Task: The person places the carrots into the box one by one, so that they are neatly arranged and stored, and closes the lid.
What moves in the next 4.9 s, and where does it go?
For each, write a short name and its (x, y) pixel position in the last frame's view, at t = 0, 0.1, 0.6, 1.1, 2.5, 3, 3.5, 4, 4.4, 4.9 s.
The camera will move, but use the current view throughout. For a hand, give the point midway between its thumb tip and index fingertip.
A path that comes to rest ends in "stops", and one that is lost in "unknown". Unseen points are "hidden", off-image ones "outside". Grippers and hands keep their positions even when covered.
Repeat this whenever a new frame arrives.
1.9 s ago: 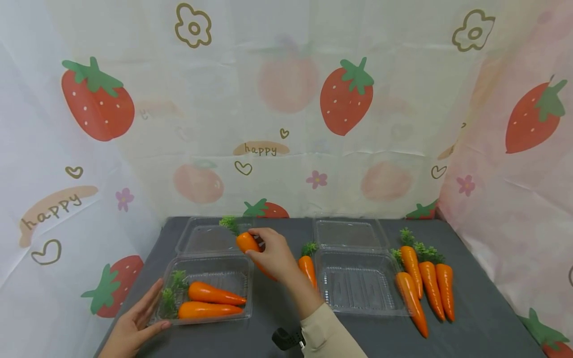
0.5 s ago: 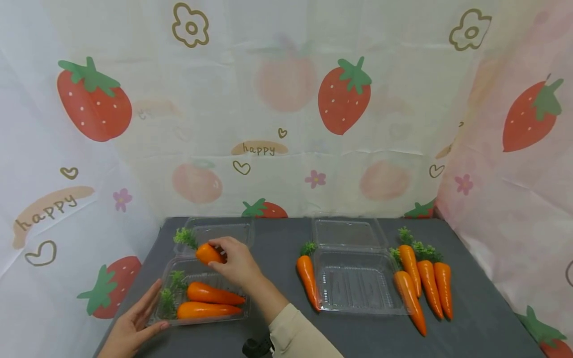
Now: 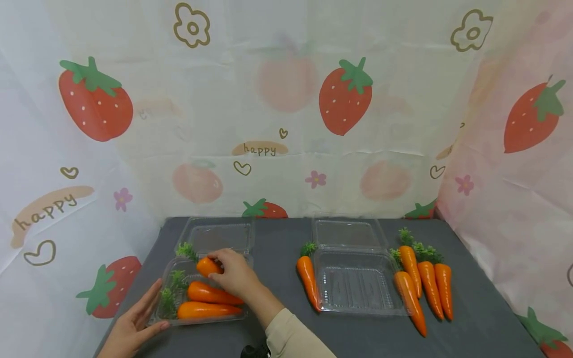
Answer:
orange toy carrot: (213, 267) (212, 269) (210, 275) (210, 276) (212, 279) stops
right hand: (209, 260) (209, 261) (208, 264) (207, 265) (209, 266) (220, 262) (247, 258) (267, 254) (278, 252) (284, 252)

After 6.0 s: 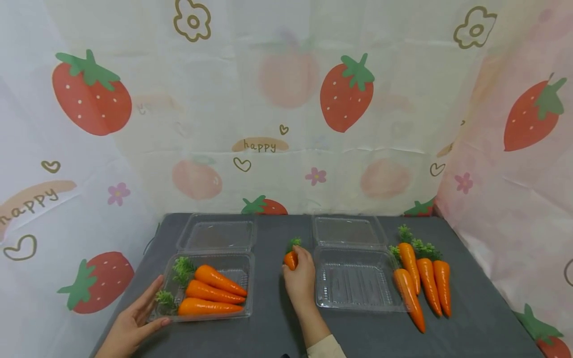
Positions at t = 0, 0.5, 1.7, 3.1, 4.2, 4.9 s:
orange toy carrot: (292, 263) (286, 264) (280, 262) (253, 245) (215, 260) (210, 273)
right hand: (286, 251) (283, 255) (277, 254) (249, 237) (215, 252) (207, 264)

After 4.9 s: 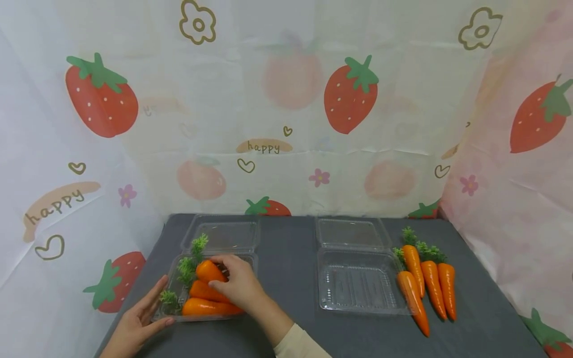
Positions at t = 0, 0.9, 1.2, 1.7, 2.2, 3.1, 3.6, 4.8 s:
orange toy carrot: (213, 273) (209, 284) (206, 287) (204, 292) (204, 291) (208, 292) (213, 293) (213, 293)
left hand: (176, 287) (175, 287) (175, 287) (175, 288) (175, 288) (174, 286) (167, 278) (177, 253)
right hand: (210, 265) (206, 274) (205, 278) (205, 282) (207, 282) (216, 276) (228, 267) (254, 246)

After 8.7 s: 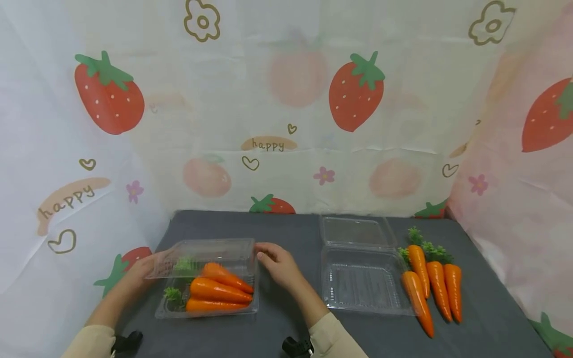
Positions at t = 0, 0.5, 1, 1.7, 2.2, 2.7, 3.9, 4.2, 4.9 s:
orange toy carrot: (223, 275) (223, 275) (223, 275) (234, 263) (235, 264) (235, 264) (241, 262) (243, 261) (245, 257)
orange toy carrot: (217, 290) (217, 290) (217, 290) (229, 275) (229, 276) (229, 276) (234, 274) (236, 272) (239, 268)
clear plastic clamshell box: (210, 279) (208, 281) (210, 282) (223, 268) (225, 267) (225, 268) (231, 265) (233, 264) (236, 260)
right hand: (255, 245) (254, 249) (258, 255) (266, 247) (267, 255) (266, 268) (267, 277) (267, 279) (270, 274)

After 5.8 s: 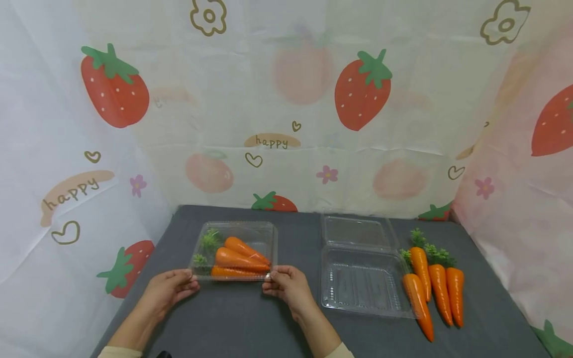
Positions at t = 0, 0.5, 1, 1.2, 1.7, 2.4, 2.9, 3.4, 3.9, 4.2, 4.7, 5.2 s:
left hand: (198, 266) (197, 264) (190, 268) (184, 267) (180, 257) (210, 256) (248, 264) (280, 265) (303, 266) (314, 270) (324, 278) (326, 282)
right hand: (268, 264) (270, 263) (273, 267) (274, 268) (276, 279) (304, 277) (325, 279) (348, 280) (375, 277) (390, 276) (411, 274) (433, 270)

